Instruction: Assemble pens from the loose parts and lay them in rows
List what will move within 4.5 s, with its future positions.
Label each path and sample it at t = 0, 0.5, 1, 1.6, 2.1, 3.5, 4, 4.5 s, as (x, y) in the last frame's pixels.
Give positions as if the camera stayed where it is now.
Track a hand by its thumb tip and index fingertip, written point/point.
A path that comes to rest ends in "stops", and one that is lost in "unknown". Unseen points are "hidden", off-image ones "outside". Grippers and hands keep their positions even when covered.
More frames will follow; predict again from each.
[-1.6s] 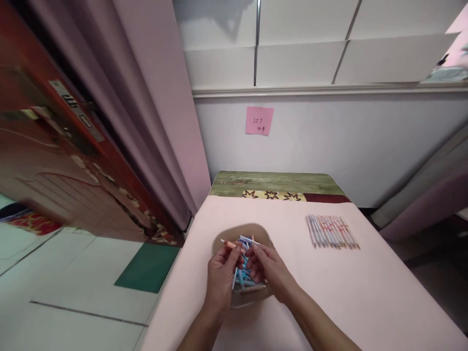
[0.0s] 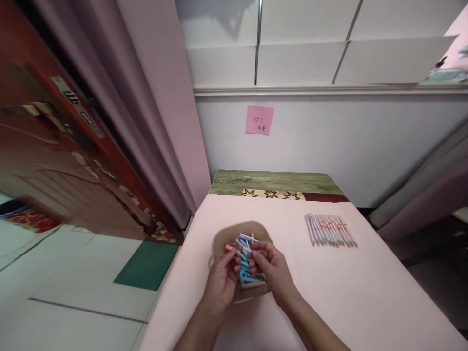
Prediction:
peach pen: (231, 249) (235, 254) (232, 251) (237, 246) (238, 252) (246, 253) (252, 253) (253, 252)
left hand: (237, 250)/(235, 248) (250, 252)/(249, 250) (244, 247)/(245, 247) (240, 249)/(239, 243) (240, 253)/(241, 250) (232, 245)/(235, 245) (242, 244)/(243, 244) (245, 245)/(246, 243)
right hand: (252, 251)/(253, 249) (256, 246)/(251, 257) (258, 245)/(256, 249) (264, 254)/(259, 253) (249, 255)/(248, 249) (266, 269)/(263, 268) (270, 264)/(267, 262) (271, 263)/(267, 261)

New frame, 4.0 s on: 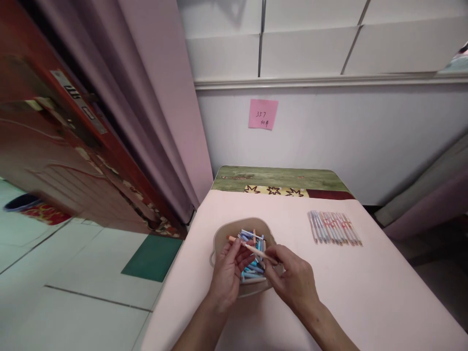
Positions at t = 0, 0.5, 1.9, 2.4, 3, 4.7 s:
beige plastic basket: (245, 255) (245, 255) (245, 255) (242, 244) (230, 233) (230, 233)
peach pen: (252, 250) (255, 249) (266, 253) (300, 240) (258, 242) (272, 260)
left hand: (242, 240)/(244, 240) (246, 242)/(246, 240) (264, 244)/(265, 244) (249, 274)/(255, 275) (263, 239)/(260, 244) unknown
right hand: (270, 261)/(267, 259) (272, 260)/(268, 258) (273, 263)/(272, 272) (297, 248)/(292, 255) (263, 257)/(258, 255) (271, 267)/(266, 269)

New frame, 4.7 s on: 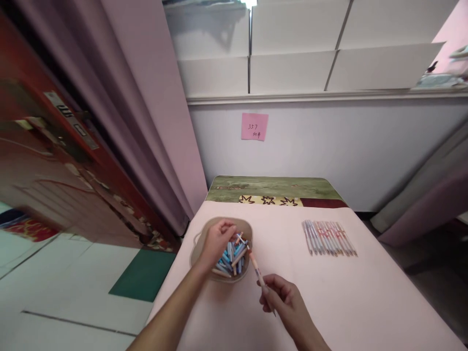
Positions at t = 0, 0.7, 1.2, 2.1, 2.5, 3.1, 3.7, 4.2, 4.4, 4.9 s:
beige plastic basket: (222, 250) (222, 250) (222, 250) (222, 250) (222, 250) (226, 250) (231, 266) stops
peach pen: (261, 280) (253, 271) (256, 279) (334, 270) (376, 289) (368, 287) (369, 295) stops
right hand: (263, 286)/(258, 287) (260, 287)/(257, 292) (261, 294)/(257, 297) (343, 289)/(342, 292) (391, 302)/(386, 307) (379, 297)/(379, 297) (284, 300)/(282, 302) (270, 302)/(269, 308) (272, 294)/(271, 300) (267, 286)/(264, 292)

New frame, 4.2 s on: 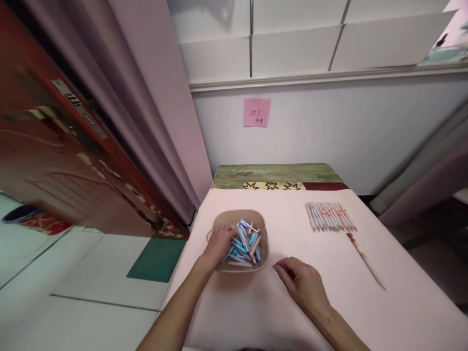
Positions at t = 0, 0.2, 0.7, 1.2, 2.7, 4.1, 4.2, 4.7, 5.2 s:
light blue pen: hidden hidden hidden hidden (211, 233) (209, 239) (207, 239) (202, 247) (203, 247)
right hand: (278, 266)/(277, 272) (280, 260)/(279, 266) (275, 254)/(272, 260) (278, 256)/(276, 261) (255, 220)/(253, 221) unknown

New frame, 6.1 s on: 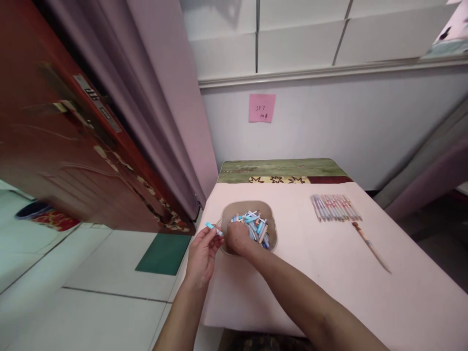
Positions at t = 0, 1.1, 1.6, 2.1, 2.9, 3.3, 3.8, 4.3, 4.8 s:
light blue pen: (214, 229) (244, 202) (247, 213) (219, 221) (218, 210) (219, 217) (228, 220) (234, 223) (239, 219)
white pen refill: hidden hidden hidden hidden hidden hidden hidden (252, 208) (257, 224)
left hand: (217, 230)/(215, 227) (248, 203)/(239, 197) (248, 214)/(247, 212) (218, 221)/(219, 218) (216, 211)/(218, 209) (220, 218)/(222, 214) (228, 219)/(229, 213) (242, 225)/(241, 219) (243, 219)/(244, 216)
right hand: (227, 237)/(230, 232) (261, 208)/(261, 207) (253, 217)/(257, 214) (261, 231)/(263, 232) (269, 219)/(267, 220) (257, 239)/(260, 240) (255, 210)/(254, 212) (261, 213)/(259, 214) (269, 227)/(266, 229)

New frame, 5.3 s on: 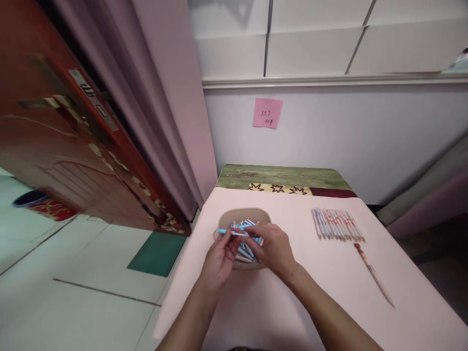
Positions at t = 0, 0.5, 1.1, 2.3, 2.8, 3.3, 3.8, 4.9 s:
light blue pen: (229, 232) (211, 230) (217, 233) (228, 230) (230, 231) (254, 237) (255, 237) (252, 243)
white pen refill: (240, 234) (219, 230) (226, 233) (238, 232) (239, 233) hidden hidden hidden
pale blue pen barrel: hidden hidden hidden (267, 241) (267, 241) (264, 241) (263, 242) (260, 251)
left hand: (229, 232)/(230, 228) (210, 230)/(213, 227) (217, 232)/(219, 229) (228, 229)/(230, 226) (231, 229)/(233, 227) (249, 231)/(248, 228) (250, 231)/(249, 228) (254, 240)/(251, 235)
right hand: (250, 233)/(247, 229) (251, 245)/(252, 246) (241, 248)/(244, 249) (271, 246)/(267, 242) (271, 245)/(267, 243) (268, 246)/(267, 242) (263, 246)/(265, 237) (261, 255)/(262, 260)

